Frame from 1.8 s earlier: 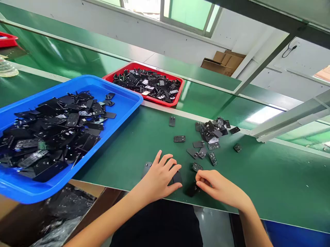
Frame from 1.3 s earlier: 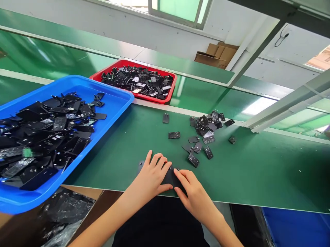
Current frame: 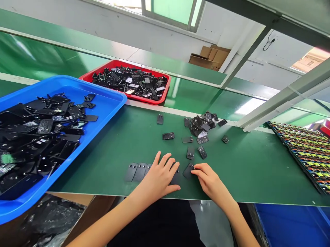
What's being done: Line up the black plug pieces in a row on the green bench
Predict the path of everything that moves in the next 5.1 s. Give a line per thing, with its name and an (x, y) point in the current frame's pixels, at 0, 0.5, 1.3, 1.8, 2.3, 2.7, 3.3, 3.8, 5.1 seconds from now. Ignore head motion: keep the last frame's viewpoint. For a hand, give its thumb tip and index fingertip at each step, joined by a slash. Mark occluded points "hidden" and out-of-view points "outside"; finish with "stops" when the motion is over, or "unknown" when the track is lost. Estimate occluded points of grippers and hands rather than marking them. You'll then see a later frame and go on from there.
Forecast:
black plug piece: (189, 170) (183, 181) hidden hidden hidden hidden hidden hidden hidden
black plug piece: (190, 154) (190, 163) (188, 178) (189, 179) (188, 179) (188, 179) hidden hidden hidden
black plug piece: (203, 152) (203, 153) (203, 154) (196, 180) (192, 178) stops
black plug piece: (169, 136) (169, 136) (169, 136) (169, 136) (140, 158) (105, 185) (109, 185) (111, 172) (128, 166)
black plug piece: (188, 139) (188, 139) (188, 139) (188, 139) (197, 159) (207, 180) (199, 179) stops
black plug piece: (160, 119) (160, 119) (160, 119) (160, 119) (160, 119) (160, 119) (180, 127) (204, 136) (226, 183)
left hand: (180, 187)/(178, 165) (187, 190)/(182, 172) (192, 188)/(189, 170) (193, 186)/(190, 165) (157, 132)/(157, 136) (109, 172)/(110, 167) (106, 174)/(112, 167) (116, 170)/(112, 161) (120, 168)/(122, 160)
right hand: (200, 175)/(190, 175) (198, 160)/(187, 152) (205, 154)/(204, 156) (199, 174)/(203, 184) (187, 144)/(191, 142) (208, 187)/(205, 170) (155, 126)/(154, 117) (202, 141)/(199, 130) (220, 185)/(232, 172)

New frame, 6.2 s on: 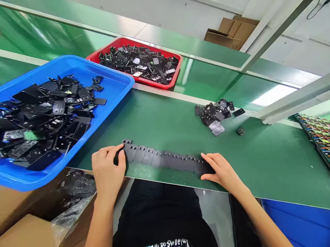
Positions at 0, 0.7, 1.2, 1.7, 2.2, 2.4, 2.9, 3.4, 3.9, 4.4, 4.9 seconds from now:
black plug piece: (218, 129) (219, 128) (227, 139) (223, 156) (231, 166) (228, 166) (221, 166) (215, 165) (215, 165) hidden hidden
black plug piece: (241, 131) (241, 131) (241, 131) (241, 131) (241, 131) (241, 131) (241, 131) (241, 131) (241, 131) (239, 150) hidden
left hand: (123, 152)/(123, 145) (119, 148)/(114, 141) (117, 151)/(114, 144) (120, 155)/(118, 146) (120, 157)/(119, 148) (117, 156)/(116, 148) (110, 157)/(113, 149) (114, 158)/(115, 147) (114, 160)/(115, 151) (224, 184)/(224, 159) (226, 177)/(221, 154)
right hand: (202, 177)/(202, 153) (217, 133)/(219, 124) (226, 135)/(225, 135) (232, 164)/(223, 154) (230, 166)/(236, 162) (230, 170)/(221, 164) (219, 173)/(220, 155) (235, 174)/(233, 167) (239, 157)/(237, 156) (235, 151)/(233, 143) (238, 161)/(235, 153)

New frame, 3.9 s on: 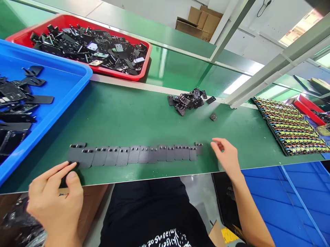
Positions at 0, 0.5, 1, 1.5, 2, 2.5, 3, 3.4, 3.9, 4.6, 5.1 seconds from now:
black plug piece: (213, 117) (212, 135) hidden hidden hidden hidden hidden hidden hidden hidden hidden
left hand: (74, 173)/(74, 161) (201, 169)/(199, 146) (203, 162)/(197, 142) (203, 155)/(199, 140) (172, 116)/(175, 113) (174, 117)/(172, 119) (158, 111)/(156, 114) (167, 108)/(166, 111) (171, 106)/(173, 104) (183, 121)/(184, 121) (191, 130)/(186, 125)
right hand: (212, 142)/(211, 141) (209, 137)/(207, 130) (211, 145)/(209, 138) (182, 109)/(182, 96) (201, 114)/(199, 108) (199, 116)/(196, 117) (182, 124)/(180, 124) (185, 120)/(181, 114) (194, 117)/(193, 114) (201, 111)/(197, 108) (202, 132)/(199, 130)

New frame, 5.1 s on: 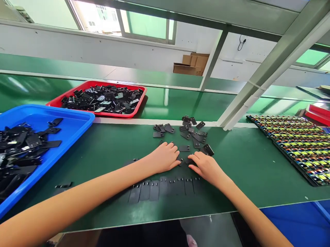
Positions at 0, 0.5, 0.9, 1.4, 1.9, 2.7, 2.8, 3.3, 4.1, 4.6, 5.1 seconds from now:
left hand: (178, 162)/(175, 156) (194, 153)/(197, 151) (195, 135)/(196, 133) (188, 124)/(193, 123) (173, 124)/(173, 127) (178, 125)/(177, 124) (178, 122)/(179, 118) (158, 130)/(159, 126) (155, 145)/(151, 149) (132, 145)/(135, 145) (129, 190)/(145, 187)
right hand: (193, 162)/(190, 160) (208, 160)/(205, 155) (207, 155)/(208, 158) (214, 144)/(212, 141) (207, 131)/(206, 134) (198, 130)/(198, 130) (192, 131)/(192, 129) (190, 123)/(190, 122) (179, 154)/(173, 150) (164, 157)/(158, 154) (137, 175)/(142, 173)

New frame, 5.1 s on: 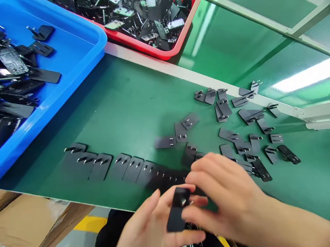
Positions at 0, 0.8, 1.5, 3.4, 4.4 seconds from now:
stack of black plug pieces: (178, 209) outside outside outside outside
left hand: (171, 194)/(199, 200) (138, 230)/(160, 243) (80, 237)/(105, 224) outside (165, 225)/(176, 243)
right hand: (193, 183)/(195, 177) outside (79, 238)/(75, 208) unknown

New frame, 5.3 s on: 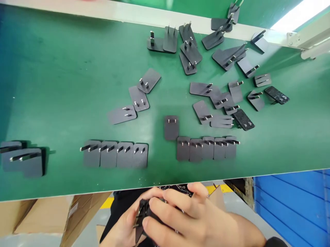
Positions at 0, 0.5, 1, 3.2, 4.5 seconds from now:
stack of black plug pieces: (146, 218) (161, 215) (168, 215) (181, 212) outside
right hand: outside/(155, 221) (165, 231)/(164, 202) (204, 167)/(207, 145) (216, 169)/(217, 148) outside/(152, 241)

